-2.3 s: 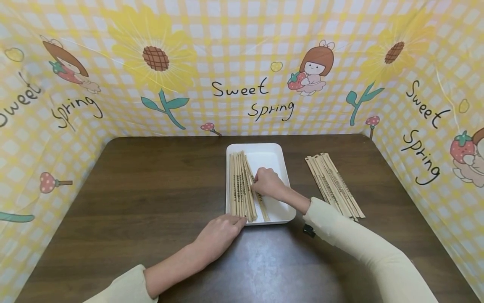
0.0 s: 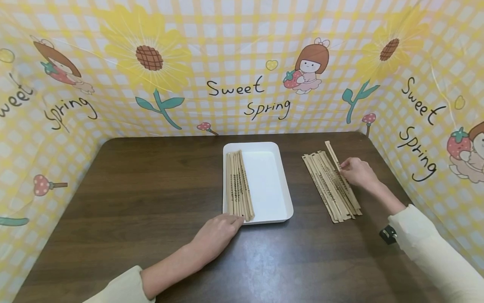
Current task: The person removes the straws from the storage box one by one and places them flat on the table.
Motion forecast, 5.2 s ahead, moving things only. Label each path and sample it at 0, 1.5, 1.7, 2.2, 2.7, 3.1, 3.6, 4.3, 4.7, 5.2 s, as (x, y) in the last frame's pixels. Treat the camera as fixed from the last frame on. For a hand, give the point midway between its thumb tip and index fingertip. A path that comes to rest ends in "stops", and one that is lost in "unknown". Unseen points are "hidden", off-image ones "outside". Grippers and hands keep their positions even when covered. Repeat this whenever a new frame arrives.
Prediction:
right hand: (330, 169) (330, 174) (325, 173) (294, 169) (269, 171) (251, 181) (243, 186) (244, 186) (246, 187) (252, 186)

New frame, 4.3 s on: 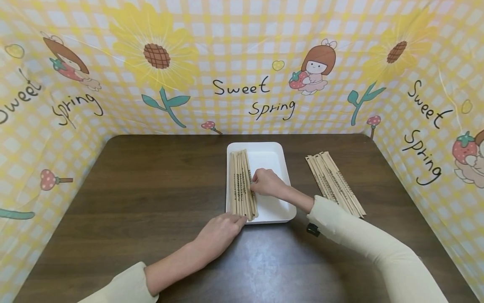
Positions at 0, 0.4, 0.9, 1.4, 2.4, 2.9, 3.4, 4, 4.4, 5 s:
paper-wrapped straw: (252, 183) (253, 183) (259, 183) (267, 179) (318, 176) (326, 184) stops
right hand: (248, 185) (249, 187) (255, 186) (263, 180) (310, 176) (317, 184) (318, 187) (298, 186) (280, 200) (274, 216)

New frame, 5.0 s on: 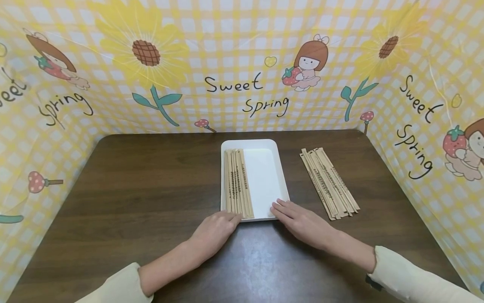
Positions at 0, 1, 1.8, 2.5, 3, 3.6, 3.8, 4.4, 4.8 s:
paper-wrapped straw: (247, 183) (247, 183) (248, 182) (253, 183) (257, 183) (253, 173) (241, 167) (207, 177) (205, 182)
left hand: (228, 219) (241, 184) (240, 169) (243, 175) (248, 176) (246, 165) (233, 160) (200, 168) (200, 173)

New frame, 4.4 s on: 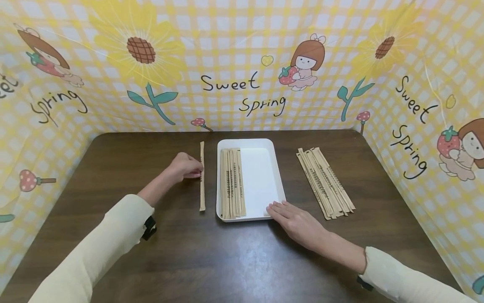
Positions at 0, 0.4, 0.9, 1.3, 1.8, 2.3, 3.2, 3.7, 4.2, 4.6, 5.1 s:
paper-wrapped straw: (241, 182) (241, 182) (241, 182) (241, 182) (241, 182) (242, 182) (248, 184) (249, 184) (237, 171) (216, 168) (200, 177)
left hand: (196, 167) (196, 172) (197, 173) (209, 159) (229, 163) (233, 170) (237, 177) (240, 177) (230, 163) (209, 160) (193, 170)

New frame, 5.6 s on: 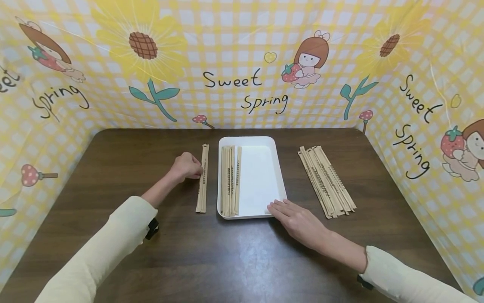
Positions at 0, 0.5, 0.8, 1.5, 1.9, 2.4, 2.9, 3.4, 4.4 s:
paper-wrapped straw: (238, 179) (238, 179) (238, 179) (238, 179) (238, 179) (241, 180) (246, 182) (244, 173) (201, 173)
left hand: (193, 170) (194, 172) (194, 172) (216, 158) (226, 164) (230, 167) (236, 171) (238, 164) (194, 162)

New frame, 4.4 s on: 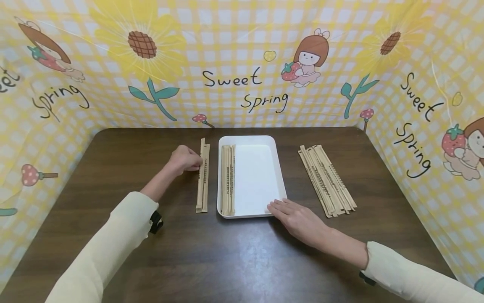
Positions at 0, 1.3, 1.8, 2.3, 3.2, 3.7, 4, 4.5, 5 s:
left hand: (194, 162) (200, 160) (219, 158) (223, 162) (225, 164) (227, 169) (230, 170) stops

